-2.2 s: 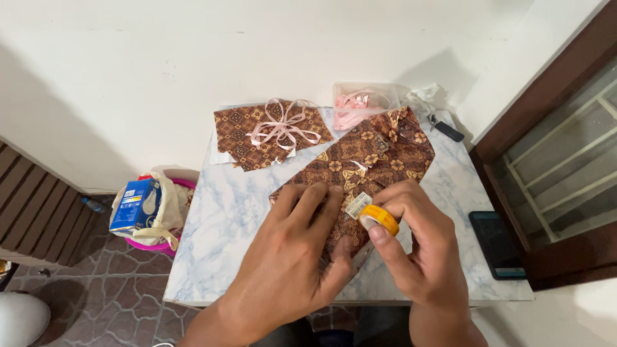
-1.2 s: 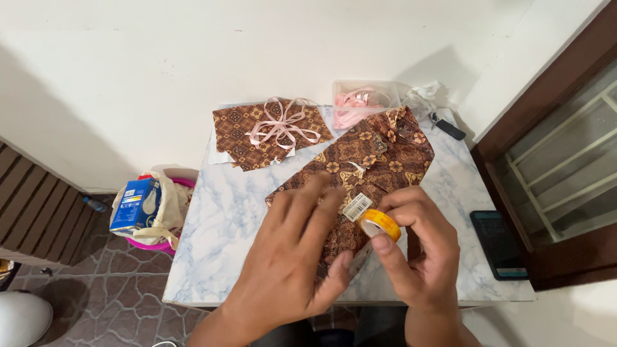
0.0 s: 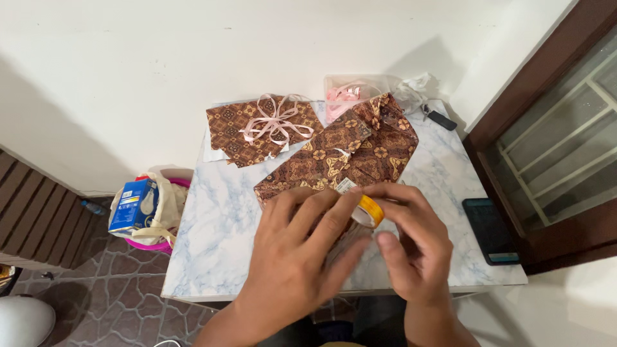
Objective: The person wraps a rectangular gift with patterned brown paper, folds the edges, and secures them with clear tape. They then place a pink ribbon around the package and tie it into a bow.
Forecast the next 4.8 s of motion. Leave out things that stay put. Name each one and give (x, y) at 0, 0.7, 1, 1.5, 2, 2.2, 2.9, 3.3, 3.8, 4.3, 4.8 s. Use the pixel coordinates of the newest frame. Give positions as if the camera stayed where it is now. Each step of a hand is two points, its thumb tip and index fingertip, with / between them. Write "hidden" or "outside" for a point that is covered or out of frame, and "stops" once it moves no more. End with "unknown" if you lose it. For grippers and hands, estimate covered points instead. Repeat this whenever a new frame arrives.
box wrapped in brown patterned paper: (337, 172) (318, 194) (339, 212) (352, 214) (350, 213) (350, 212) (348, 214) (350, 212) (341, 213) stops
yellow roll of clear tape: (366, 211) (291, 186) (298, 230) (303, 243) (301, 235) (300, 232) (295, 245) (286, 248) (294, 267) (360, 315) (366, 307)
scissors with cream handles: hidden (409, 222) (422, 234) (509, 290) (417, 251) (410, 239) (404, 228) (457, 197) (424, 246) (423, 236) (423, 236)
left hand: (364, 243)/(352, 189) (309, 200)/(278, 164) (320, 243)/(289, 198) (328, 268)/(291, 213) (325, 260)/(284, 207) (324, 257)/(283, 204) (318, 271)/(281, 214) (292, 274)/(279, 216) (308, 288)/(283, 236) (357, 306)/(369, 329) (352, 317)/(362, 321)
right hand: (380, 231)/(370, 200) (411, 238)/(426, 221) (419, 243)/(432, 229) (487, 297)/(490, 247) (453, 286)/(425, 237) (446, 281)/(419, 228) (441, 264)/(415, 219) (458, 223)/(471, 199) (416, 241)/(426, 228) (413, 294)/(395, 260) (367, 340)/(362, 269)

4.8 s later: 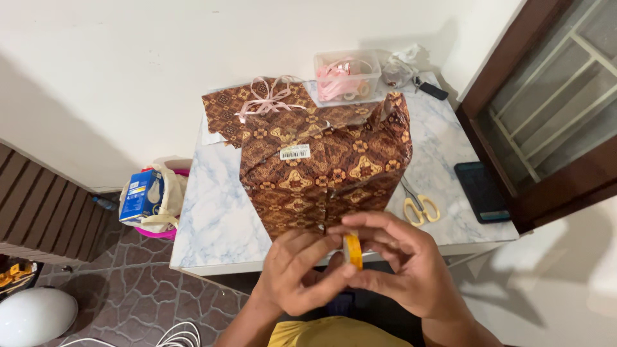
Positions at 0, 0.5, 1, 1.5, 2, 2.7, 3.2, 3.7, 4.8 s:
yellow roll of clear tape: (353, 252) (351, 266) (353, 267) (353, 263) (360, 264) (374, 265) stops
left hand: (341, 263)/(347, 260) (347, 278)/(337, 241) (345, 276)/(330, 240) (341, 271)/(328, 255) (343, 273)/(325, 257) (334, 261)/(314, 248) (353, 267)/(346, 250) (348, 267)/(337, 258) (346, 266)/(341, 254)
right hand: (354, 279)/(349, 220) (348, 289)/(360, 229) (347, 290)/(359, 233) (348, 281)/(351, 245) (351, 274)/(351, 249) (357, 260)/(356, 254) (359, 263)/(356, 256) (357, 265)/(356, 258) (352, 263)/(353, 257)

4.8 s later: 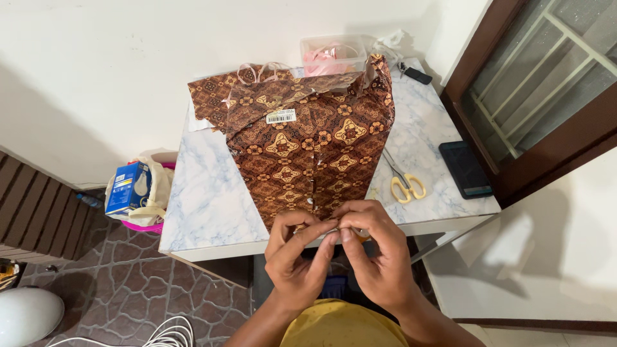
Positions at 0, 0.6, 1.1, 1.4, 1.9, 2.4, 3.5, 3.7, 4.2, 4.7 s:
box wrapped in brown patterned paper: (310, 143) (310, 143) (310, 143) (310, 138) (310, 112) (316, 99) (317, 93) (316, 95) (316, 96) (322, 97)
yellow roll of clear tape: (359, 232) (356, 231) hidden hidden hidden (397, 139) (402, 154) (400, 154) (398, 153) (402, 136)
left hand: (335, 235)/(330, 221) (331, 228)/(327, 222) (316, 189)/(282, 158) (326, 163)/(286, 133) (343, 193)/(295, 114) (319, 191)/(309, 134) (333, 187)/(327, 148) (331, 163)/(324, 145) (325, 142)/(318, 133) (329, 133)/(319, 121)
right hand: (342, 230)/(342, 224) (340, 228)/(341, 214) (419, 154)/(416, 156) (387, 77)/(380, 83) (410, 137)/(408, 137) (389, 138)/(393, 136) (361, 162)/(388, 152) (357, 159)/(385, 152) (354, 158)/(383, 151) (357, 141)/(385, 140)

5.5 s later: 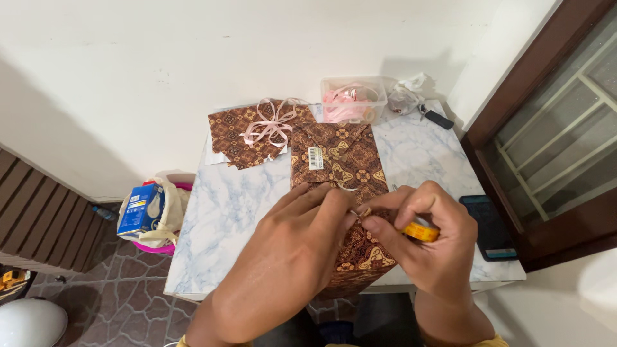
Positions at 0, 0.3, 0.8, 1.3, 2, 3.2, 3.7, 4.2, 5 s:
yellow roll of clear tape: (420, 230) (428, 246) (424, 248) (424, 270) (433, 249) (423, 223) (411, 213) (407, 215) (422, 236)
left hand: (346, 227)/(344, 208) (348, 234)/(340, 222) (349, 242)/(342, 221) (350, 250)/(354, 223) (355, 247)/(352, 224) (348, 216)/(342, 206) (344, 214)/(321, 149) (347, 215)/(340, 177) (370, 268)/(348, 207)
right hand: (368, 220)/(402, 222) (378, 238)/(419, 238) (366, 249)/(411, 236) (360, 250)/(412, 256) (388, 228)/(424, 232) (379, 205)/(407, 215) (367, 202)/(396, 209) (365, 206)/(392, 209) (379, 213)/(404, 226)

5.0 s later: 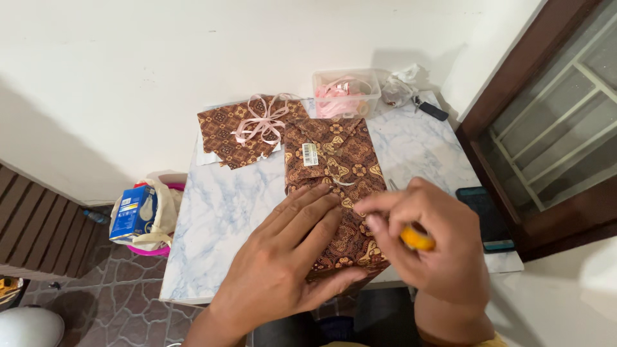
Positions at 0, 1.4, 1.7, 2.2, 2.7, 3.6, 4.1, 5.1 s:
box wrapped in brown patterned paper: (335, 197) (333, 198) (332, 197) (324, 198) (309, 199) (305, 199) (306, 200) (311, 197)
yellow roll of clear tape: (416, 237) (403, 236) (411, 224) (420, 217) (408, 204) (346, 237) (342, 239) (351, 242)
left hand: (363, 271)/(339, 209) (351, 283)/(330, 207) (356, 278)/(322, 210) (404, 283)/(339, 218) (335, 276)/(311, 223) (315, 247)/(300, 222) (312, 243)/(303, 224) (311, 238)/(302, 224)
right hand: (371, 213)/(397, 227) (360, 236)/(391, 229) (366, 234)/(397, 220) (377, 221)/(405, 210) (407, 201)/(402, 188) (333, 234)/(328, 219) (329, 238)/(326, 225) (322, 231)/(327, 224)

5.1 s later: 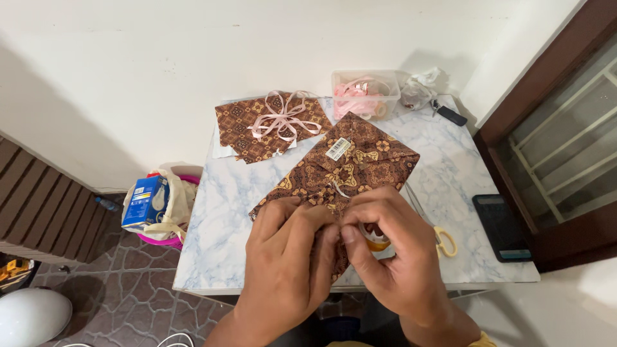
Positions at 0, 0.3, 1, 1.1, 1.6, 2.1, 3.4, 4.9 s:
yellow roll of clear tape: (374, 238) (374, 237) (352, 224) (352, 225) (357, 214) (346, 211) (341, 201) (377, 224)
left hand: (334, 231)/(328, 217) (324, 224)/(322, 218) (313, 190)/(307, 184) (314, 191)/(306, 184) (316, 190)/(304, 192) (314, 188)/(303, 189) (298, 219)/(305, 186) (335, 252)/(329, 198)
right hand: (345, 226)/(351, 219) (334, 240)/(359, 204) (349, 230)/(361, 217) (347, 231)/(365, 222) (345, 217)/(360, 186) (349, 218)/(332, 192) (341, 209)/(333, 178) (374, 229)/(381, 224)

